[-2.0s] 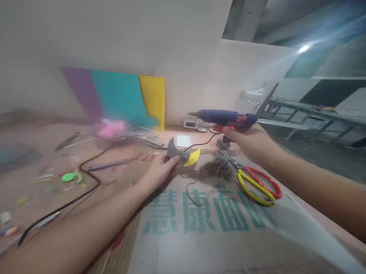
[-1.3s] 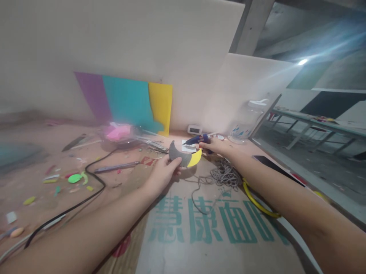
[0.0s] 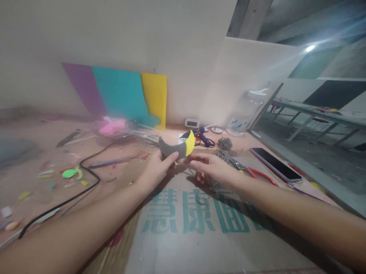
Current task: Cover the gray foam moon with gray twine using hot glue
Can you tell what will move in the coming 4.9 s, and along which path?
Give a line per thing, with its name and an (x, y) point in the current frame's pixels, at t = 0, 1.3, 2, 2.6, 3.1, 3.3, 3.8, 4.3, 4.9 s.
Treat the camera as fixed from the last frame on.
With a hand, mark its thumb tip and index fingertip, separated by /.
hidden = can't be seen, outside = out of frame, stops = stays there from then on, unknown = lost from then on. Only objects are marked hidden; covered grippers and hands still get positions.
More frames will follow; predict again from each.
gray and yellow crescent moon: (178, 149) (186, 164) (188, 167) (187, 160) (190, 157) (190, 158) (190, 157) (186, 160) (186, 161)
gray twine: (209, 183) (219, 171) (221, 176) (209, 183) stops
left hand: (180, 152)/(176, 158) (182, 166)/(182, 165) (181, 166)/(181, 168) (182, 162)/(179, 146) (183, 166)/(188, 157) (183, 165)/(188, 159) (183, 165)/(187, 160) (181, 157)/(180, 159) (181, 156)/(177, 162)
right hand: (189, 163)/(185, 162) (206, 154)/(206, 157) (205, 153)/(197, 152) (193, 160)/(196, 166) (196, 156)/(197, 162) (196, 157)/(198, 163) (196, 157)/(198, 163) (194, 160)/(193, 166) (194, 161)/(197, 168)

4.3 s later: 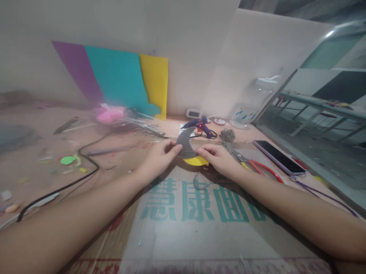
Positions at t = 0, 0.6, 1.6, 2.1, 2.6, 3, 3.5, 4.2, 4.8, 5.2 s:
blue hot glue gun: (198, 124) (198, 124) (198, 124) (198, 124) (198, 124) (198, 124) (198, 124) (198, 124) (220, 119) (216, 153)
gray and yellow crescent moon: (188, 150) (187, 151) (187, 150) (193, 155) (190, 144) (184, 147) (181, 144) stops
left hand: (182, 146)/(181, 149) (181, 145)/(178, 151) (182, 144)/(180, 148) (184, 145)/(182, 151) (187, 151)/(187, 157) (184, 146)/(176, 158) (178, 142)/(173, 153) (182, 142)/(176, 152) stops
right hand: (195, 150)/(195, 157) (195, 151)/(199, 159) (203, 143)/(194, 153) (196, 156)/(194, 168) (197, 148)/(201, 153) (194, 155)/(195, 162) (221, 138)/(220, 140) (202, 132)/(201, 128) (208, 129)/(206, 132) (207, 161)/(209, 162)

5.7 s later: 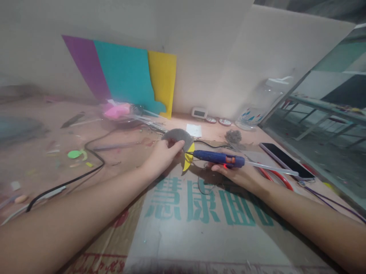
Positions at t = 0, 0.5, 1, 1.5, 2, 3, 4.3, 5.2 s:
blue hot glue gun: (220, 158) (220, 159) (219, 159) (219, 159) (219, 160) (220, 157) (224, 152) (225, 149)
right hand: (210, 166)/(213, 165) (209, 166)/(216, 167) (208, 166)/(217, 167) (208, 166)/(215, 167) (208, 165)/(217, 167) (209, 163)/(213, 163) (213, 156)/(213, 154) (213, 154)/(213, 151)

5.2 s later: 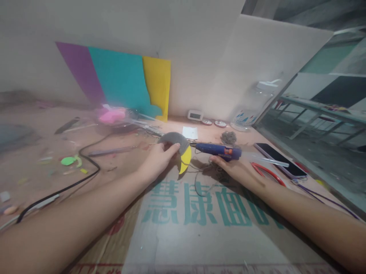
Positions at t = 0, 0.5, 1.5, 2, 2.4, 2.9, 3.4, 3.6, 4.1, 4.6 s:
blue hot glue gun: (220, 151) (248, 122) (202, 127) stops
gray and yellow crescent moon: (183, 145) (183, 146) (183, 146) (183, 146) (183, 146) (179, 142) (185, 149) (187, 151) (188, 153) (190, 156)
gray twine: (216, 172) (216, 172) (216, 172) (216, 172) (216, 172) (216, 182) (213, 171) (213, 171) (213, 173) (212, 176)
left hand: (180, 144)/(177, 153) (180, 145)/(177, 154) (181, 144)/(180, 152) (181, 145)/(178, 153) (180, 143)/(177, 152) (177, 140)/(174, 149) (183, 148)/(180, 157) (184, 149)/(180, 158) (187, 151)/(182, 159) (190, 154)/(184, 161)
right hand: (209, 155)/(208, 152) (239, 129)/(226, 138) (203, 133)/(208, 133) unknown

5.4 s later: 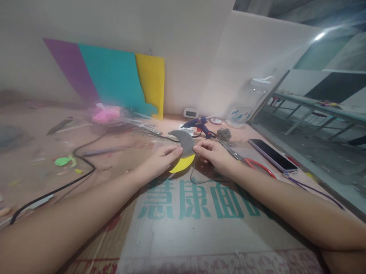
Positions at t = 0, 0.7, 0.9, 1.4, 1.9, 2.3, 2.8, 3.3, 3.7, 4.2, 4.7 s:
left hand: (186, 150)/(178, 161) (183, 151)/(175, 157) (184, 152)/(177, 158) (189, 157)/(187, 156) (186, 158)/(184, 160) (186, 151)/(178, 159) (185, 150)/(177, 158) (185, 149)/(177, 158) (185, 145)/(176, 157) (187, 152)/(177, 161) (183, 148)/(177, 155)
right hand: (193, 147)/(196, 154) (191, 151)/(194, 154) (191, 150)/(192, 154) (191, 151)/(195, 156) (189, 153)/(193, 158) (191, 150)/(194, 156) (191, 149)/(195, 157) (192, 148)/(196, 155) (192, 148)/(196, 154) (191, 149)/(195, 155) (194, 146)/(189, 142)

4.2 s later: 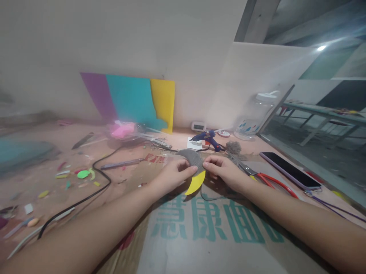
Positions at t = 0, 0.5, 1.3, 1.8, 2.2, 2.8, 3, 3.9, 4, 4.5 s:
right hand: (201, 163)/(206, 170) (204, 161)/(199, 156) (201, 165)/(205, 172) (202, 163)/(205, 170) (200, 166)/(204, 171) (201, 164)/(206, 172) (200, 164)/(206, 172) (202, 164)/(206, 172) (203, 164)/(207, 173) (203, 160)/(204, 167)

